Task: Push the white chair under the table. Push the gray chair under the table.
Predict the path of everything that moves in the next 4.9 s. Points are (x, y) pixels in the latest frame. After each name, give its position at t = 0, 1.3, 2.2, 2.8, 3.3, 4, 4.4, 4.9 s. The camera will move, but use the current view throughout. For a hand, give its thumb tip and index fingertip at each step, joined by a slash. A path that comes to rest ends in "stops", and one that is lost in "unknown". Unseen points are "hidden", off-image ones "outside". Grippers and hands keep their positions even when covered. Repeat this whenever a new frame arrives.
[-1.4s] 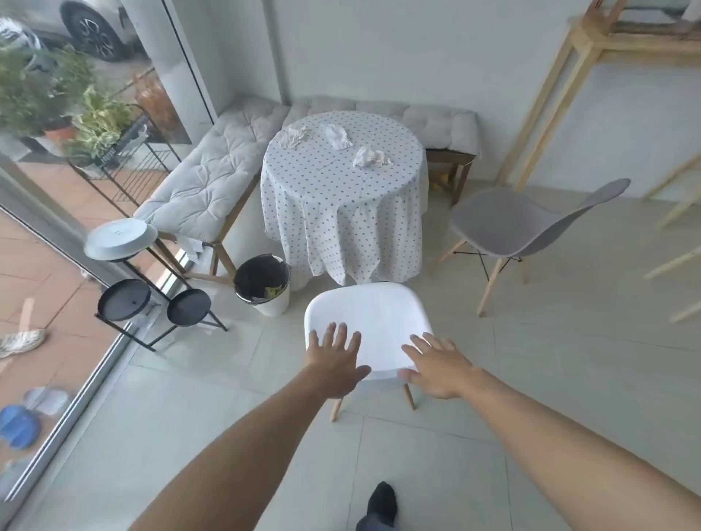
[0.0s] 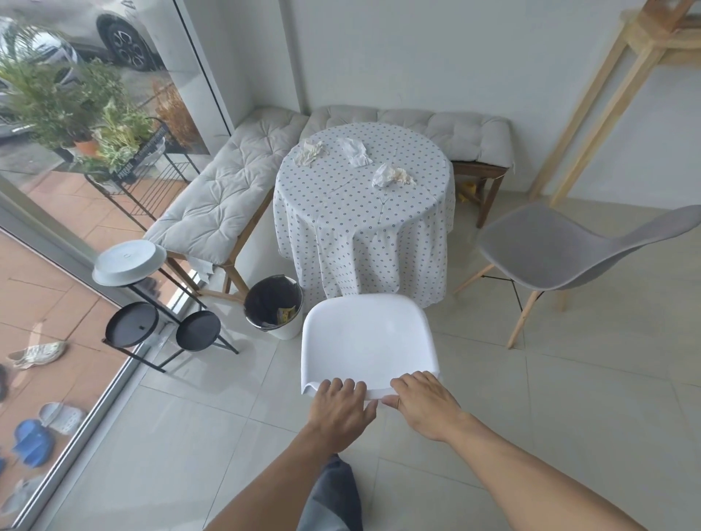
white chair: (368, 345) (343, 253) (361, 267) stops
gray chair: (553, 250) (553, 250) (553, 250) (553, 250) (553, 250) (551, 248) (545, 243) (510, 230)
left hand: (375, 400)/(355, 395) (324, 259)/(318, 255) (450, 214)/(439, 196) (575, 197)/(560, 179) (624, 194)/(600, 181) (693, 226)/(652, 234) (692, 212)/(657, 229) (636, 183)/(611, 202)
right hand: (385, 396)/(404, 396) (338, 259)/(349, 267) (484, 217)/(495, 211) (628, 186)/(632, 183) (659, 185)/(654, 183) (695, 227)/(676, 227) (684, 217)/(667, 217) (632, 185)/(616, 186)

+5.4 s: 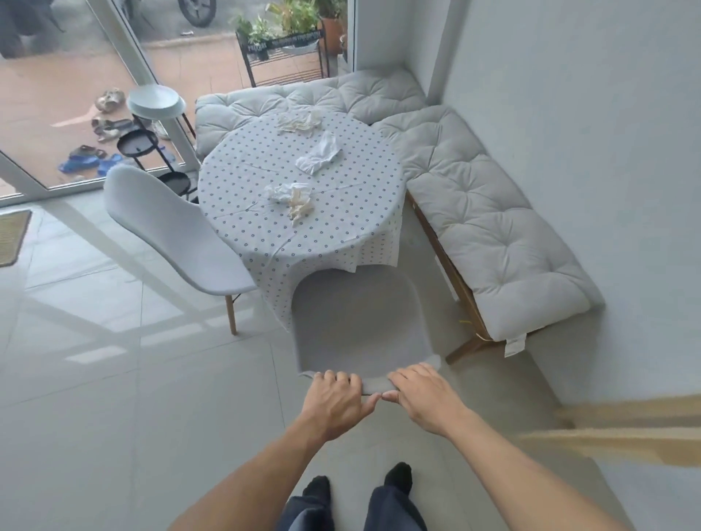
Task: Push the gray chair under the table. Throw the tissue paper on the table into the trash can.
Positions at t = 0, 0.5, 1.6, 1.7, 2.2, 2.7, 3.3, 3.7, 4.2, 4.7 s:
gray chair: (359, 326) (358, 304) (357, 326) (357, 326) (357, 326) (357, 326) (357, 326) hidden hidden hidden
crumpled beige tissue: (299, 205) (299, 205) (299, 205) (299, 205) (299, 205) (299, 205) (308, 182) (312, 150) (308, 157) (296, 162)
small crumpled white tissue: (282, 193) (282, 193) (282, 193) (282, 193) (282, 193) (282, 193) (286, 173) (276, 131) hidden hidden
left hand: (380, 396)/(348, 389) (401, 344)/(371, 345) (274, 272)/(259, 252) (255, 260)/(242, 241) (246, 208)/(241, 186) (270, 195)/(289, 175) (268, 172)/(272, 174) (270, 127)/(272, 131) (296, 126)/(304, 121) (280, 125)/(290, 127)
right hand: (385, 392)/(396, 381) (408, 338)/(418, 332) (314, 267)/(324, 248) (297, 255)/(309, 239) (278, 206)/(291, 192) (296, 214)/(294, 197) (316, 184)/(313, 183) (318, 149)/(316, 148) (302, 153)/(313, 147) (302, 163)/(298, 151)

